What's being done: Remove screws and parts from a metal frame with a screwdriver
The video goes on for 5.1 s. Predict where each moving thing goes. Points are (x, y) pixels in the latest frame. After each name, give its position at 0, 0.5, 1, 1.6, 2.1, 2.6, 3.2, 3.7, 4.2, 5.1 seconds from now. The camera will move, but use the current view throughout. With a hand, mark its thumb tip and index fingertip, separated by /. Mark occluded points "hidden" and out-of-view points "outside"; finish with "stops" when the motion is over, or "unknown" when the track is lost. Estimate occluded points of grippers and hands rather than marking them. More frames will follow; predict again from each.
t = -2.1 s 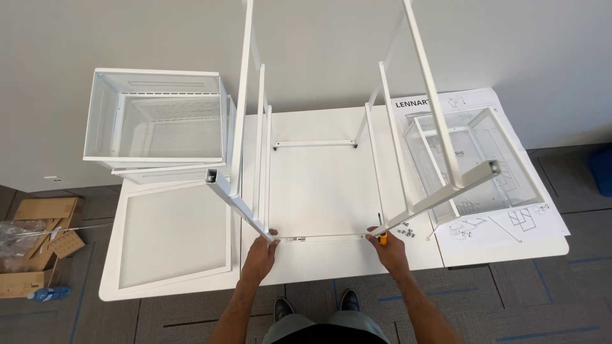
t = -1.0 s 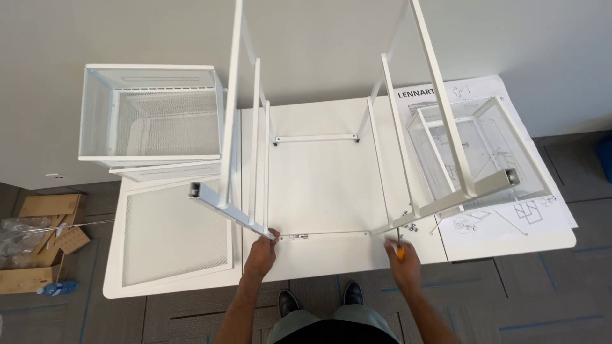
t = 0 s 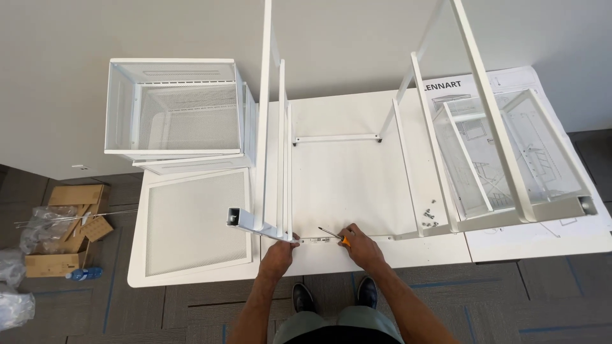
orange-handled screwdriver: (339, 239) (343, 242) (348, 248) (358, 237) (395, 223) (427, 239) (429, 238) (421, 249) (407, 247) (418, 220)
white metal side frame: (281, 146) (279, 159) (274, 157) (272, 165) (354, 207) (358, 189) (377, 197) (371, 192) (298, 195) (308, 140)
white metal side frame: (433, 140) (433, 140) (435, 139) (434, 130) (389, 69) (385, 66) (374, 67) (395, 68) (397, 93) (425, 124)
white crossbar with label: (346, 240) (348, 243) (348, 246) (353, 247) (404, 203) stops
plain white crossbar: (336, 139) (336, 139) (331, 143) (328, 145) (303, 165) (306, 168) (295, 175) (305, 172) (305, 156) (351, 136)
small black caster wheel: (295, 144) (295, 144) hidden hidden (286, 207) (299, 212) (294, 230) (294, 217) (279, 191) (317, 145)
small black caster wheel: (379, 140) (379, 140) (373, 141) (372, 137) (321, 132) (317, 131) (317, 133) (318, 134) (336, 130) (391, 136)
left hand: (298, 243)/(295, 242) (299, 255)/(298, 250) (292, 246)/(305, 229) (296, 203)/(300, 193) (348, 211)/(339, 206) (304, 230)/(299, 223) (291, 221)/(297, 219) (290, 207)/(291, 199) (358, 264)/(342, 254) (292, 229)/(287, 223)
right hand: (341, 243)/(341, 239) (345, 248)/(345, 244) (351, 253)/(346, 239) (370, 243)/(362, 233) (392, 224)/(395, 219) (416, 240)/(417, 231) (415, 229)/(423, 228) (407, 244)/(406, 246) (399, 239)/(392, 232) (397, 227)/(401, 215)

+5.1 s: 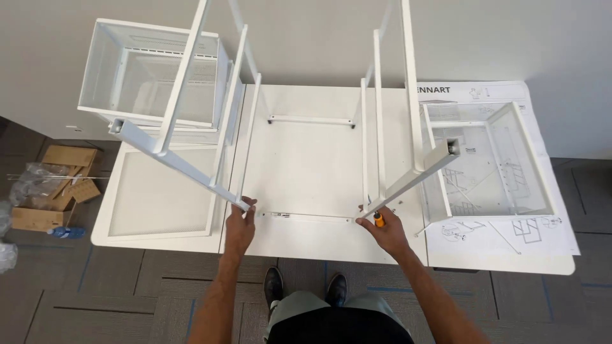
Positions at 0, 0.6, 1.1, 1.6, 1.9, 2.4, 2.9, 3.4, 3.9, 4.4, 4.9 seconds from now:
orange-handled screwdriver: (377, 216) (362, 224) (365, 222) (364, 221) (365, 223) (365, 224) (363, 224) stops
white metal side frame: (229, 105) (234, 97) (229, 90) (224, 93) stops
white metal side frame: (379, 115) (378, 125) (388, 121) (384, 119) (385, 119) (387, 120) (376, 120) (390, 119) (391, 119) (395, 119) (399, 125)
plain white crossbar: (311, 120) (307, 92) (296, 95) stops
small black caster wheel: (270, 122) (272, 99) (262, 102) stops
small black caster wheel: (353, 126) (345, 102) (338, 106) stops
left hand: (252, 209)/(249, 202) (250, 210)/(249, 207) (251, 207)/(248, 204) (265, 214)/(253, 213) (285, 221)/(286, 216) (279, 228)/(283, 221) (277, 229)/(284, 224) (277, 223)/(284, 213) (280, 219)/(288, 208) (290, 219)/(298, 211) (290, 217)/(300, 210)
right hand: (355, 220)/(362, 209) (352, 226)/(360, 229) (352, 225)/(362, 231) (354, 224)/(362, 227) (355, 228)/(364, 229) (356, 229)/(364, 230) (355, 229)/(363, 229) (351, 227)/(359, 227) (350, 226)/(356, 222) (352, 225)/(360, 226) (351, 228)/(359, 229)

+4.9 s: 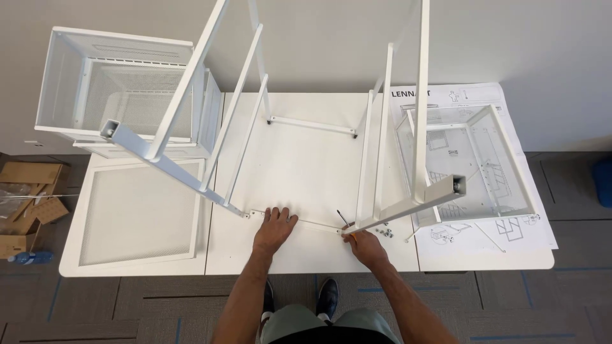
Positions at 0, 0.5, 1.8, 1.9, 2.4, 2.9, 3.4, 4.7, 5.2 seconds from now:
orange-handled screwdriver: (349, 230) (354, 230) (355, 234) (355, 234) (355, 233) (355, 237) (353, 237) (374, 244) (381, 239)
white metal side frame: (233, 106) (233, 106) (233, 106) (233, 106) (234, 99) (250, 98) (249, 93) (248, 124) (248, 124)
white metal side frame: (384, 130) (382, 122) (395, 135) (396, 135) (397, 134) (403, 140) (404, 142) (411, 141) (426, 139)
white crossbar with label: (295, 222) (298, 223) (300, 223) (301, 223) (302, 222) (305, 222) (304, 219) (322, 242) (308, 241)
left hand: (279, 228)/(289, 221) (276, 224)/(279, 216) (263, 221)/(272, 213) (262, 219)/(272, 212) (254, 215)/(260, 210) (256, 210)/(266, 206) (255, 207)/(264, 204) (286, 251)/(281, 246) (273, 250)/(270, 245)
right hand: (342, 236)/(349, 236) (344, 234)/(351, 235) (343, 235)/(349, 235) (344, 235)/(347, 234) (346, 235)/(347, 233) (344, 239)/(347, 237) (343, 238)/(347, 239) (369, 240)/(374, 244) (373, 234)/(378, 239)

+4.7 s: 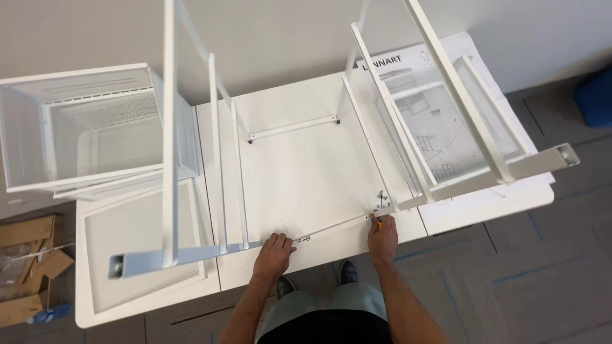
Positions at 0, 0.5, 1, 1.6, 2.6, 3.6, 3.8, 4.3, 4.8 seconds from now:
orange-handled screwdriver: (378, 220) (383, 213) (385, 224) (388, 225) (392, 209) (426, 202) (430, 209) (432, 201) (432, 178)
white metal side frame: (217, 152) (217, 152) (217, 152) (217, 152) (216, 130) (161, 40) (87, 58) (133, 161) (198, 143)
white metal side frame: (390, 110) (406, 105) (392, 104) (409, 96) (382, 109) (356, 34) (358, 47) (351, 96) (346, 92)
white crossbar with label: (327, 230) (313, 233) (287, 262) (232, 286) hidden (232, 197) stops
plain white crossbar: (294, 127) (294, 127) (294, 127) (294, 127) (292, 120) (309, 183) (309, 207) (317, 270) (324, 262)
small black caster wheel: (250, 141) (250, 141) (250, 141) (250, 141) (203, 138) hidden hidden hidden outside
small black caster wheel: (338, 121) (338, 121) (338, 121) (338, 121) (340, 116) (360, 176) (364, 200) (375, 255) (378, 245)
left hand: (295, 248)/(289, 244) (282, 250)/(277, 245) (259, 292)/(257, 290) (230, 322)/(223, 325) (257, 238)/(238, 219) (231, 239)/(234, 218) (221, 247)/(223, 228) (224, 240)/(229, 221) (219, 218)/(224, 201)
right hand: (372, 216)/(378, 219) (375, 210)/(381, 213) (372, 218)/(381, 212) (376, 221)/(384, 214) (375, 213)/(380, 199) (407, 200)/(402, 210) (412, 207)/(400, 193) (411, 201)/(397, 192) (411, 175)/(411, 201)

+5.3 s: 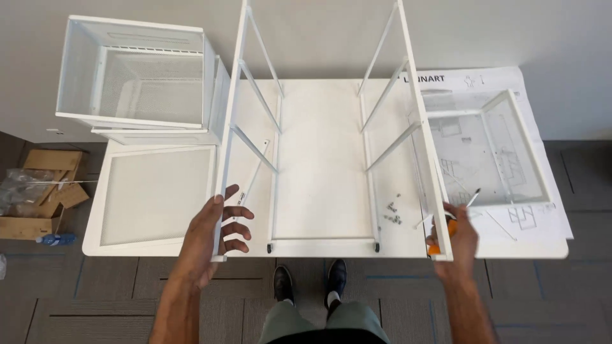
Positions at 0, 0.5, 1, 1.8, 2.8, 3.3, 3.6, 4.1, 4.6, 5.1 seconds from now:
orange-handled screwdriver: (455, 220) (323, 242) (284, 240) (355, 242) (349, 252) (343, 261) (338, 257) (347, 285) (406, 251) (419, 227)
white metal side frame: (261, 97) (244, 98) (235, 96) (272, 118) (289, 123) (289, 124) (291, 123) (273, 110) (284, 119) (283, 123)
small black caster wheel: (270, 248) (229, 250) (245, 255) (346, 235) (335, 245) (329, 249) (328, 247) (337, 273) (397, 243) (408, 226)
left hand: (220, 195)/(238, 186) (205, 196)/(225, 198) (182, 192)/(188, 168) (221, 208)/(225, 196) (232, 209)/(228, 189) (338, 202)/(345, 200) (336, 189)/(336, 207) (327, 164)/(336, 179) (332, 200)/(326, 194) (324, 207)/(318, 199)
right hand: (464, 208)/(441, 206) (318, 246)/(321, 237) (270, 238)/(276, 234) (337, 234)/(348, 226) (331, 244)/(337, 244) (330, 253)/(332, 248) (332, 243)/(324, 248) (341, 270)/(329, 285) (389, 240)/(397, 244) (403, 221)/(412, 222)

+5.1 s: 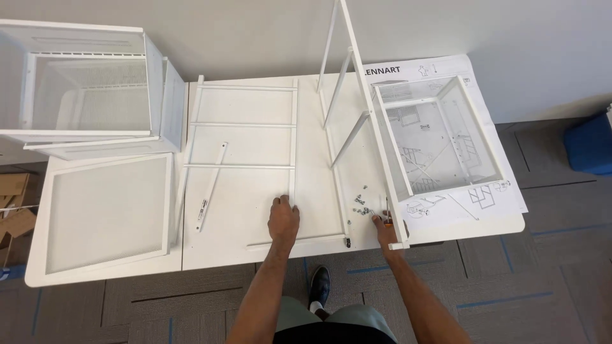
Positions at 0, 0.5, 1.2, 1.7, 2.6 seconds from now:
orange-handled screwdriver: (388, 219) (357, 248) (359, 258) (355, 256) (351, 253)
plain white crossbar: (296, 243) (296, 243) (297, 255) (296, 256) (292, 252)
small black caster wheel: (347, 243) (347, 243) (352, 254) (352, 256) (346, 252)
left hand: (294, 208)/(287, 201) (306, 197)/(301, 189) (340, 254)/(342, 245) (346, 226)/(347, 236) (338, 205)/(343, 210)
right hand: (373, 215)/(381, 214) (339, 252)/(353, 243) (350, 256)/(350, 249) (351, 258)/(349, 258) (347, 251)/(339, 259)

